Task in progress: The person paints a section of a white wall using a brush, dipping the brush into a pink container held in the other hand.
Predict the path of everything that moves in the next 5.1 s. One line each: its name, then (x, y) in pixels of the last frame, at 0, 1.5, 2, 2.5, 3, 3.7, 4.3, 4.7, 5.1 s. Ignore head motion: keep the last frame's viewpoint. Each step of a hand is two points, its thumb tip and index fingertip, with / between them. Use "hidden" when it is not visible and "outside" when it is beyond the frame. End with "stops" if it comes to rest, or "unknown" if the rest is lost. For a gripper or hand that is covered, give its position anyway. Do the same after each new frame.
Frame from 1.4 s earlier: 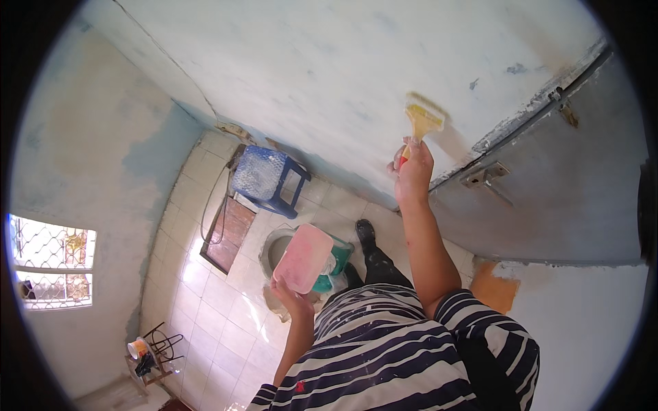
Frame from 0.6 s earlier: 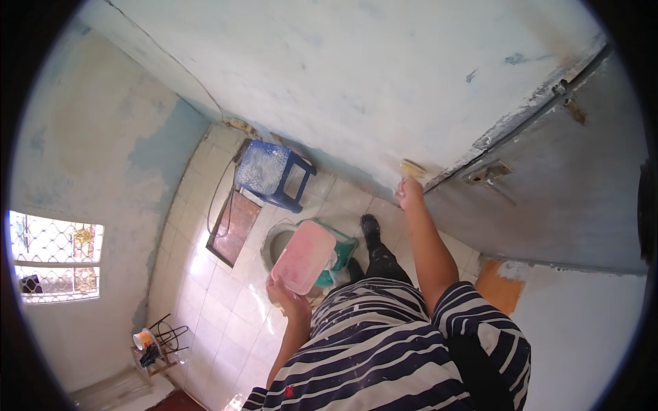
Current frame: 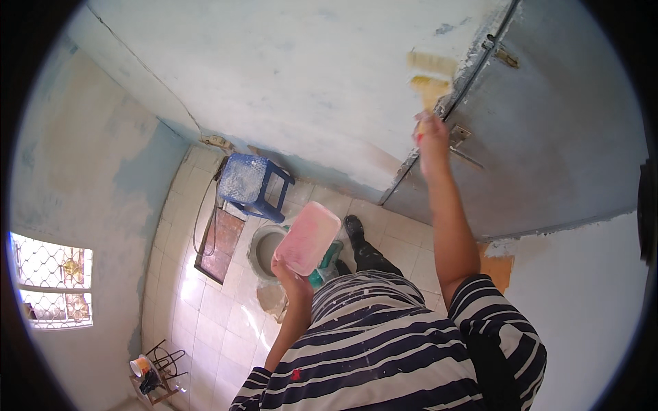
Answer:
pink plastic container: (307, 238) (410, 182) (444, 210) (459, 214) (469, 207) (468, 208) (473, 210) (473, 206) (458, 195)
wooden paintbrush with red tip: (430, 90) (463, 196) (491, 215) (496, 216) (504, 206) (503, 206) (507, 207) (497, 203) (487, 190)
left hand: (279, 256)/(282, 247) (386, 207)/(362, 184) (432, 247)/(391, 214) (458, 262)/(408, 227) (470, 259)/(416, 226) (468, 262)/(414, 230) (473, 261)/(419, 232) (474, 256)/(420, 227) (460, 246)/(407, 213)
right hand: (426, 113)/(414, 119) (496, 215)/(500, 204) (510, 221)/(519, 206) (511, 228)/(521, 212) (519, 224)/(530, 209) (525, 219)/(534, 204) (533, 219)/(540, 199) (510, 214)/(524, 195) (507, 194)/(513, 182)

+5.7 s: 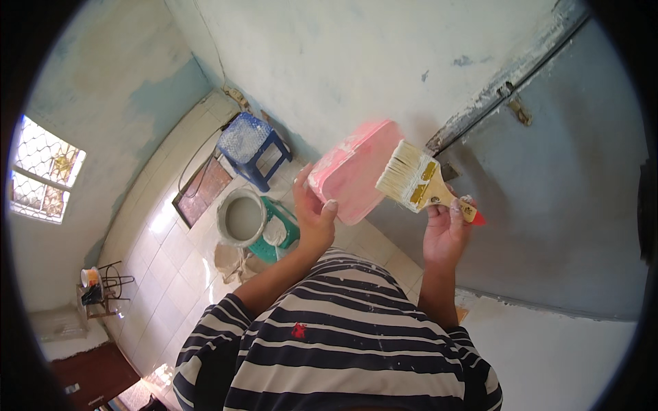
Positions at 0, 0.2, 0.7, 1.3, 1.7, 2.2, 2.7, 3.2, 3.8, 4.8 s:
pink plastic container: (356, 171) (342, 167) (319, 159) (305, 154) (299, 155) (300, 158) (296, 160) (293, 156) (286, 158) (292, 159)
wooden paintbrush with red tip: (429, 187) (424, 167) (452, 102) (493, 74) (474, 92) (544, 94) (533, 95) (437, 109) (511, 55) hidden
left hand: (337, 200)/(309, 166) (317, 191)/(297, 162) (280, 174)/(275, 155) (269, 169)/(268, 153) (264, 171)/(261, 155) (266, 173)/(261, 157) (262, 176)/(258, 161) (259, 172)/(255, 157) (253, 173)/(249, 160) (260, 174)/(256, 160)
right hand: (451, 205)/(465, 196) (442, 188)/(460, 182) (460, 122)/(468, 117) (497, 90)/(503, 86) (475, 111)/(482, 101) (535, 111)/(541, 105) (533, 105)/(539, 95) (439, 120)/(442, 112) (524, 61)/(529, 54) unknown

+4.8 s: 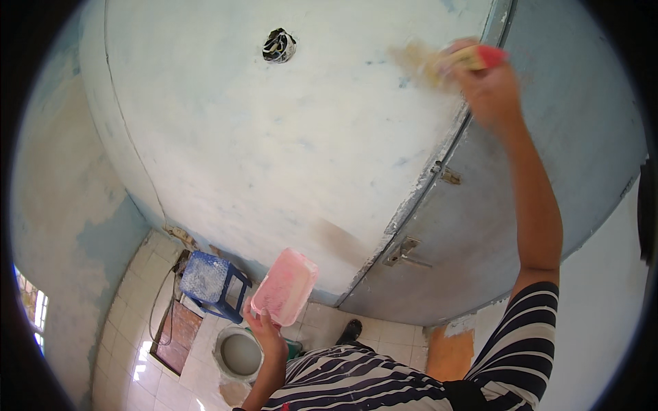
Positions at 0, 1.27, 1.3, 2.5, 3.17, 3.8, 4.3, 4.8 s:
pink plastic container: (285, 287) (294, 301) (295, 301) (432, 318) (437, 305) (430, 300) (388, 309) (349, 306)
wooden paintbrush with red tip: (442, 67) (374, 268) (377, 269) (447, 323) (461, 316) (440, 310) (431, 306) (426, 223)
left hand: (264, 309)/(251, 298) (277, 328)/(256, 307) (278, 330)/(256, 308) (435, 352)/(386, 330) (432, 334)/(394, 315) (425, 331)/(384, 314) (371, 329)/(364, 313) (328, 321)/(334, 310)
right hand: (448, 64)/(450, 51) (390, 265)/(394, 255) (396, 266)/(401, 256) (452, 331)/(467, 320) (463, 324)/(476, 315) (457, 324)/(456, 312) (455, 312)/(451, 301) (446, 241)/(451, 229)

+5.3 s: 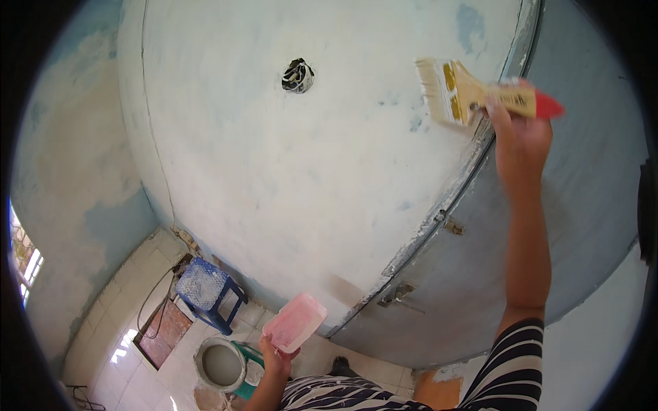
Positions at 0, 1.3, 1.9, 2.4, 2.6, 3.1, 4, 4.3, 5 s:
pink plastic container: (295, 323) (270, 315) (276, 310) (271, 305) (271, 308) (279, 305) (266, 315) (261, 313) (275, 324)
wooden paintbrush with red tip: (469, 95) outside outside (466, 38) outside outside outside (375, 48) (325, 141)
left hand: (269, 333)/(280, 325) (243, 328)/(255, 317) (248, 321)/(261, 311) (246, 316)/(261, 306) (244, 319)/(259, 307) (248, 316)/(265, 306) (234, 325)/(252, 313) (231, 325)/(248, 314) (242, 331)/(260, 319)
right hand: (492, 98)/(500, 77) outside outside (478, 23)/(479, 27) outside outside outside (385, 42)/(386, 32) (336, 128)/(344, 127)

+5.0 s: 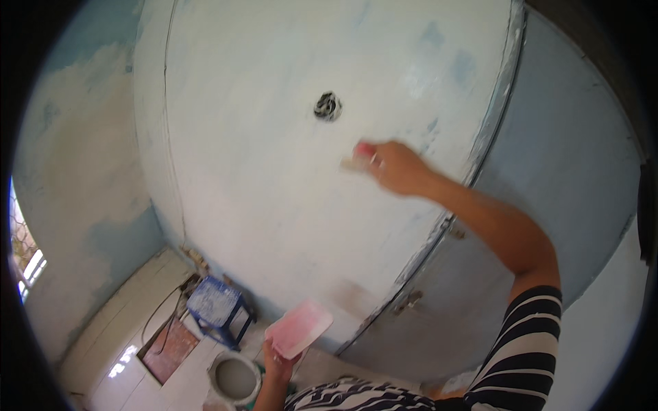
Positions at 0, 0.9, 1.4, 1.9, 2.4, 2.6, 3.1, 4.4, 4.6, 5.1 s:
pink plastic container: (300, 329) (340, 346) (419, 353) (446, 361) (449, 364) (444, 361) (423, 355) (305, 336) (304, 338) (302, 331)
wooden paintbrush with red tip: (357, 160) (397, 325) (470, 371) (470, 369) (467, 371) (465, 372) (443, 365) (410, 30) (378, 90) (423, 39)
left hand: (269, 335)/(285, 325) (321, 363)/(314, 350) (403, 376)/(380, 356) (435, 389)/(408, 366) (438, 387)/(412, 367) (433, 385)/(411, 364) (415, 380)/(388, 363) (279, 347)/(270, 342) (280, 347)/(270, 344) (278, 340)/(269, 337)
right hand: (367, 149)/(372, 149) (401, 333)/(402, 325) (489, 373)/(493, 365) (473, 377)/(483, 369) (470, 379)/(477, 371) (472, 381)/(479, 372) (464, 373)/(460, 366) (420, 44)/(418, 35) (373, 117)/(362, 108) (426, 25)/(427, 26)

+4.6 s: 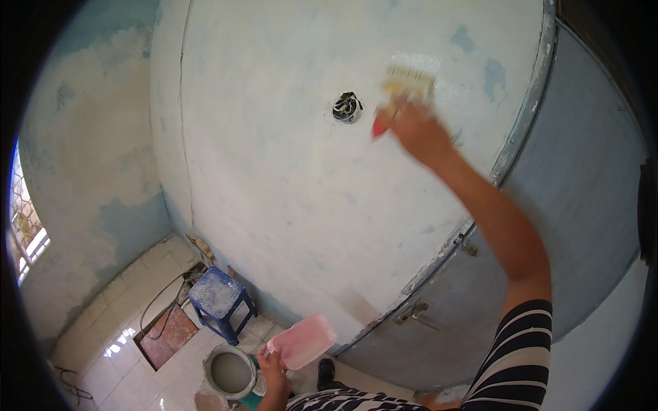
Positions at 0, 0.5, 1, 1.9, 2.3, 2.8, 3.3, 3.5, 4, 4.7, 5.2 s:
pink plastic container: (303, 342) (301, 334) (305, 331) (295, 334) (291, 333) (291, 335) (282, 339) (285, 340) (286, 338) (289, 332) (317, 327)
wooden paintbrush with red tip: (402, 96) (452, 46) (363, 199) (351, 233) (470, 54) (349, 247) (426, 90) (364, 215) (441, 94) (359, 285) (370, 328)
left hand: (277, 349)/(268, 344) (276, 342)/(268, 338) (280, 337)/(271, 333) (270, 341)/(262, 337) (265, 340)/(258, 336) (264, 342)/(257, 338) (255, 348)/(249, 343) (258, 347)/(252, 343) (259, 344)/(254, 340) (263, 342)/(255, 338) (294, 345)/(280, 331)
right hand: (394, 124)/(384, 113) (457, 32)/(457, 33) (355, 213)/(351, 207) (349, 237)/(340, 232) (458, 60)/(462, 58) (344, 260)/(337, 253) (422, 112)/(423, 102) (357, 231)/(349, 224) (431, 102)/(432, 95) (367, 286)/(368, 280) (393, 327)/(402, 318)

